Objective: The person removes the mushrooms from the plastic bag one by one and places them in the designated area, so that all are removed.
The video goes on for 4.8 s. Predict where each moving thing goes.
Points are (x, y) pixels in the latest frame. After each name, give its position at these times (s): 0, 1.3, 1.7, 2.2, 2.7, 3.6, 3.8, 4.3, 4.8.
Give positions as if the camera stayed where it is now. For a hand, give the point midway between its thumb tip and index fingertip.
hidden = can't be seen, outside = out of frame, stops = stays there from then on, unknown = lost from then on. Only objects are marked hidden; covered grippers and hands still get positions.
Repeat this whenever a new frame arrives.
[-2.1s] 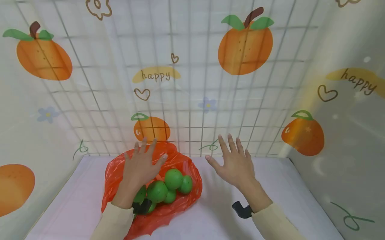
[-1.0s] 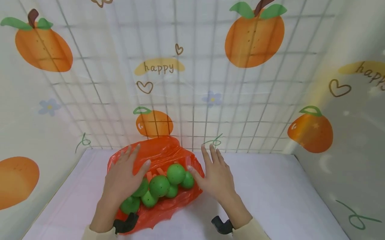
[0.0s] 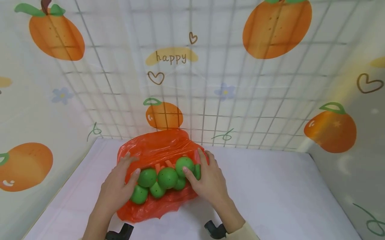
green-capped toy mushroom: (184, 167) (184, 167) (184, 167) (184, 167) (185, 166) (188, 163) (189, 163) (195, 160) (207, 157)
left hand: (154, 162) (150, 168) (149, 162) (146, 158) stops
right hand: (204, 156) (197, 159) (197, 158) (197, 158) (196, 160) (200, 159) (201, 159) (208, 155) (220, 151)

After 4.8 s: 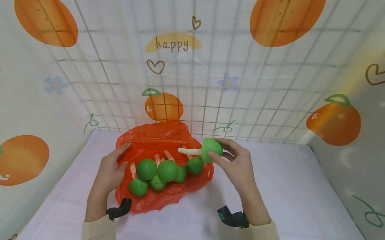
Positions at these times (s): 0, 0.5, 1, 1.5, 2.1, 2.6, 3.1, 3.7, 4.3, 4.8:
green-capped toy mushroom: (209, 151) (228, 143) (240, 143) (240, 149) (243, 153) (244, 158) stops
right hand: (223, 145) (243, 139) (254, 139) (255, 145) (258, 150) (261, 153) (261, 153) (263, 150) (265, 142) (255, 138)

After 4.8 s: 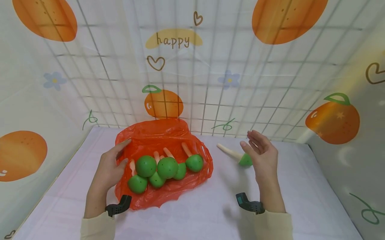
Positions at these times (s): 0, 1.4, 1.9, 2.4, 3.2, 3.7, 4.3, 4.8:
right hand: (255, 136) (197, 151) (187, 158) (184, 162) (183, 163) (182, 163) (183, 160) (187, 157)

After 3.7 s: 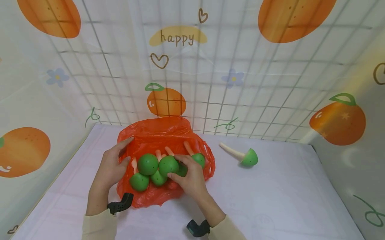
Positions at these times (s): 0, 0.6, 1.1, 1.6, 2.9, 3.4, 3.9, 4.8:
green-capped toy mushroom: (169, 166) (170, 164) (174, 163) (181, 157) (214, 144) (236, 138) (256, 138) (262, 143)
right hand: (184, 162) (185, 159) (190, 157) (197, 152) (234, 140) (256, 136) (275, 135) (281, 142)

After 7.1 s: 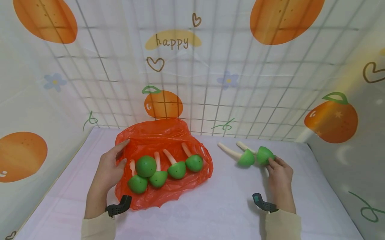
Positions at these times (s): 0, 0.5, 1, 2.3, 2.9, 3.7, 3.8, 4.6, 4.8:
right hand: (279, 155) (279, 155) (279, 155) (263, 136) (237, 136) (204, 146) (201, 148) (180, 158) (176, 158)

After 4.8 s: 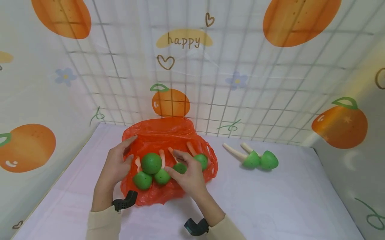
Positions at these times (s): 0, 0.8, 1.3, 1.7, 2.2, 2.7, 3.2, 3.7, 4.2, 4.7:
green-capped toy mushroom: (152, 163) (152, 163) (151, 163) (151, 162) (155, 160) (169, 155) (187, 145) (217, 136) (233, 139) (237, 145)
right hand: (182, 157) (166, 156) (166, 157) (166, 157) (170, 155) (184, 151) (203, 143) (233, 134) (248, 138) (251, 143)

